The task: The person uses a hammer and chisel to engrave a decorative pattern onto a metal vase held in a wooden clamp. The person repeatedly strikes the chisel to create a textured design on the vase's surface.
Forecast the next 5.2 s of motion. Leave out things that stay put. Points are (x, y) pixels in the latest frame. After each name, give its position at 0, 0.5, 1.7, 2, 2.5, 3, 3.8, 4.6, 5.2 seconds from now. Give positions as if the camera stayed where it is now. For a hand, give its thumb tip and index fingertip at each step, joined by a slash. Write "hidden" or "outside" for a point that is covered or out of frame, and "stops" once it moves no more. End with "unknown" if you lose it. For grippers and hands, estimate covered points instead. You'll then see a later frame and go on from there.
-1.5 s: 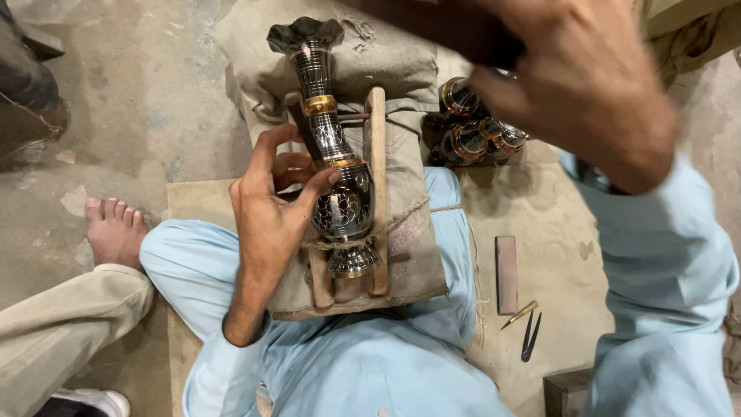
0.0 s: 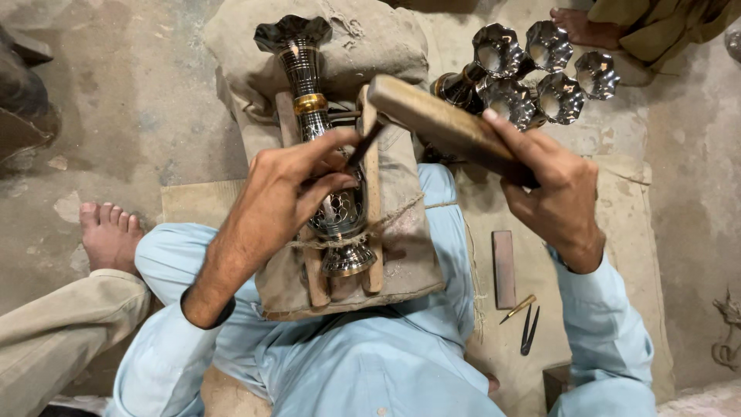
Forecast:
wooden mallet stick: (454, 131) (463, 109) (532, 125) (528, 139) (435, 169) (458, 146) (448, 132) (478, 128) (447, 147)
dark metal chisel: (364, 145) (357, 141) (376, 155) (371, 147) (333, 162) (310, 172) (307, 198) (324, 177) (370, 175)
left hand: (349, 177)/(360, 131) (349, 181)/(353, 131) (348, 187)/(370, 139) (351, 181)/(365, 131) (333, 195)/(329, 146) (331, 194)/(305, 160) (324, 201)/(291, 197) (337, 194)/(306, 154) (351, 200)/(364, 157)
right hand: (506, 168)/(496, 113) (505, 148)/(501, 87) (509, 176)/(520, 138) (512, 175)/(504, 126) (489, 202)/(466, 151) (477, 159)/(451, 120) (432, 142)/(369, 106) (495, 132)/(454, 90) (516, 181)/(511, 128)

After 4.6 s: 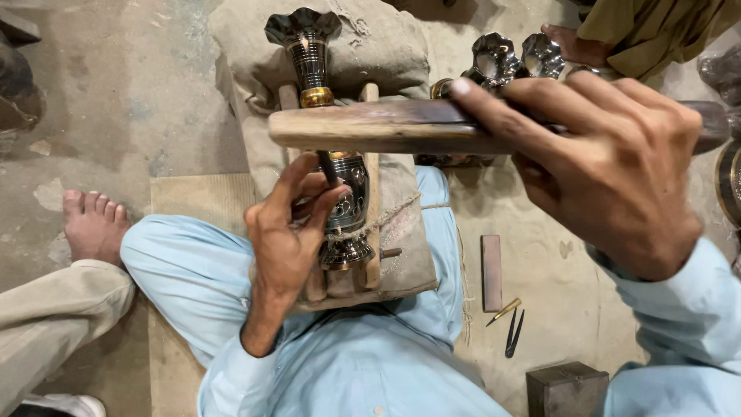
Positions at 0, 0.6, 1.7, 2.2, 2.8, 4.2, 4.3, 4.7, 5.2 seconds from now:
wooden mallet stick: (486, 127) (448, 149) (427, 127) (489, 131) (460, 70) (374, 72) (352, 60) (456, 92) (400, 149)
dark metal chisel: (329, 171) (375, 172) (313, 183) (276, 154) (306, 154) (293, 167) (290, 163) (268, 182) (289, 199)
left hand: (340, 190)/(313, 148) (354, 196)/(370, 153) (333, 195)/(299, 171) (306, 178)/(272, 141) (327, 179)/(302, 136) (319, 182)/(284, 150) (320, 181)/(282, 151) (291, 209)/(263, 168) (300, 231)/(292, 183)
right hand: (500, 133)/(469, 89) (511, 184)/(512, 132) (500, 127)/(432, 92) (510, 147)/(468, 104) (504, 73)/(424, 12) (425, 84)/(327, 22) (424, 82)/(341, 39) (467, 177)/(455, 125) (411, 219)/(380, 154)

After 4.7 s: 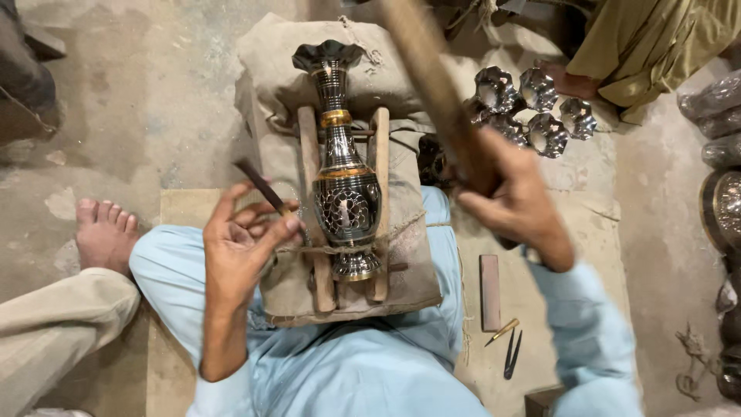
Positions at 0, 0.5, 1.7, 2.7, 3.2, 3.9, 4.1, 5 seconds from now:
wooden mallet stick: (449, 116) (395, 167) (443, 138) (431, 160) (441, 164) (365, 209) (463, 182) (452, 167)
dark metal chisel: (269, 195) (288, 211) (282, 218) hidden hidden hidden hidden hidden
left hand: (290, 221)/(263, 180) (298, 242)/(290, 196) (318, 219)/(274, 205) (320, 230)/(277, 215) (319, 233)/(282, 219) (315, 226)/(288, 226) (319, 230)/(295, 225) (341, 212)/(319, 193)
right hand: (458, 193)/(448, 145) (405, 233)/(377, 171) (420, 210)/(422, 177) (319, 195)/(271, 165) (372, 200)/(303, 176) (422, 202)/(365, 162) (402, 213)/(334, 196) (453, 166)/(431, 134)

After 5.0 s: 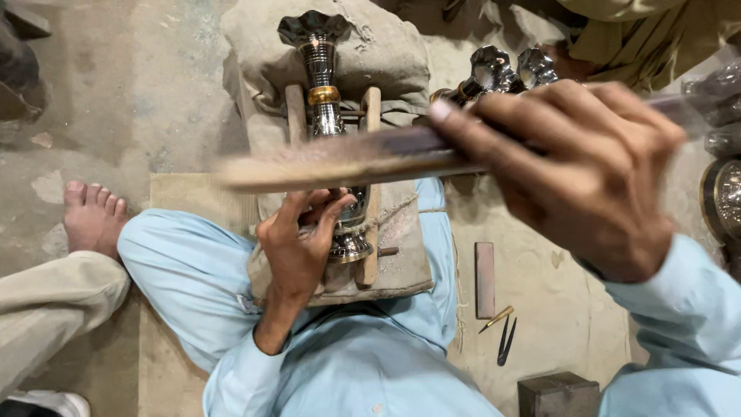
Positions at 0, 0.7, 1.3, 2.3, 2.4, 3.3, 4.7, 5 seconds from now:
wooden mallet stick: (457, 148) (478, 172) (448, 219) (440, 240) (437, 235) (479, 224) (492, 109) (491, 152)
dark metal chisel: hidden (385, 183) (392, 181) (397, 210) (401, 195) (404, 197) (343, 166) (348, 164)
left hand: (345, 200)/(322, 179) (359, 208)/(388, 167) (363, 207)/(394, 164) (365, 207)/(401, 195) (361, 198)/(399, 180) (361, 184)/(402, 182) (350, 193)/(337, 148) (347, 192)/(341, 147)
right hand: (459, 148)/(436, 113) (500, 203)/(510, 163) (462, 257)/(469, 207) (440, 264)/(459, 233) (438, 273)/(458, 229) (444, 253)/(464, 216) (500, 168)/(515, 117) (517, 168)/(507, 115)

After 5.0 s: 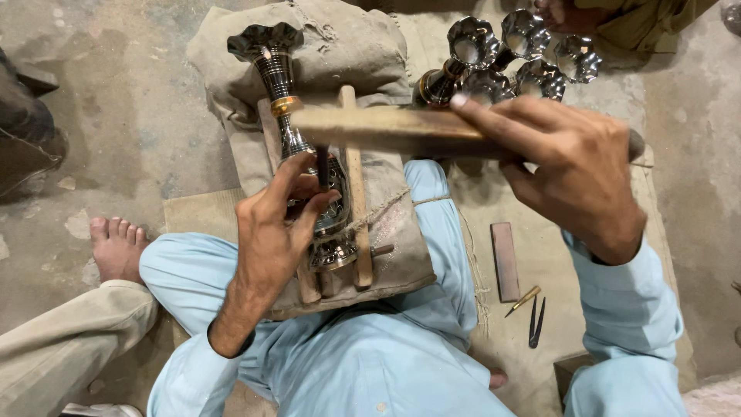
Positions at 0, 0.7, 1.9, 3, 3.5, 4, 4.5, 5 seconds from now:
wooden mallet stick: (463, 133) (427, 172) (445, 209) (442, 172) (427, 142) (462, 147) (424, 95) (427, 117)
dark metal chisel: (323, 169) (363, 165) (381, 183) (372, 169) (361, 158) (354, 154) (312, 162) (321, 163)
left hand: (328, 196)/(312, 153) (348, 195)/(355, 152) (355, 200)/(385, 168) (345, 194)/(368, 153) (342, 188)/(350, 148) (334, 192)/(339, 149) (327, 190)/(304, 153) (327, 191)/(313, 153)
right hand: (499, 145)/(468, 92) (461, 214)/(445, 167) (456, 251)/(467, 205) (466, 206)/(476, 162) (475, 180)/(474, 123) (484, 178)/(471, 119) (482, 133)/(475, 74) (459, 127)/(430, 68)

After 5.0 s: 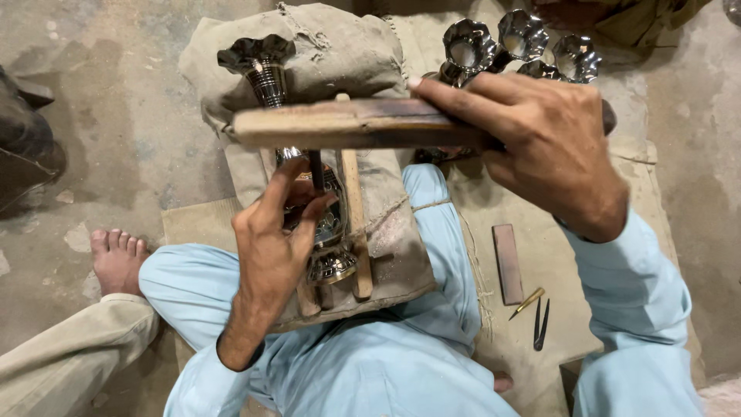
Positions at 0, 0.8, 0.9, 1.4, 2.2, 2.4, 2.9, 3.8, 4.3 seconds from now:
wooden mallet stick: (423, 123) (376, 77) (403, 70) (401, 70) (441, 96) (457, 107) (493, 179) (442, 208) (443, 176)
dark metal chisel: (316, 171) (311, 162) (311, 163) (325, 163) (349, 157) (362, 161) (382, 187) (390, 201) (385, 187)
left hand: (323, 200)/(307, 161) (318, 194)/(301, 148) (321, 193)/(300, 150) (325, 196)/(315, 150) (340, 192)/(343, 146) (340, 193)/(355, 149) (348, 206)/(380, 173) (356, 206)/(390, 181) (333, 193)/(381, 173)
right hand: (456, 132)/(423, 73) (458, 126)/(433, 65) (450, 125)/(424, 65) (460, 127)/(430, 56) (454, 155)/(445, 115) (450, 176)/(455, 130) (446, 228)/(453, 207) (441, 245)/(451, 223) (450, 221)/(460, 198)

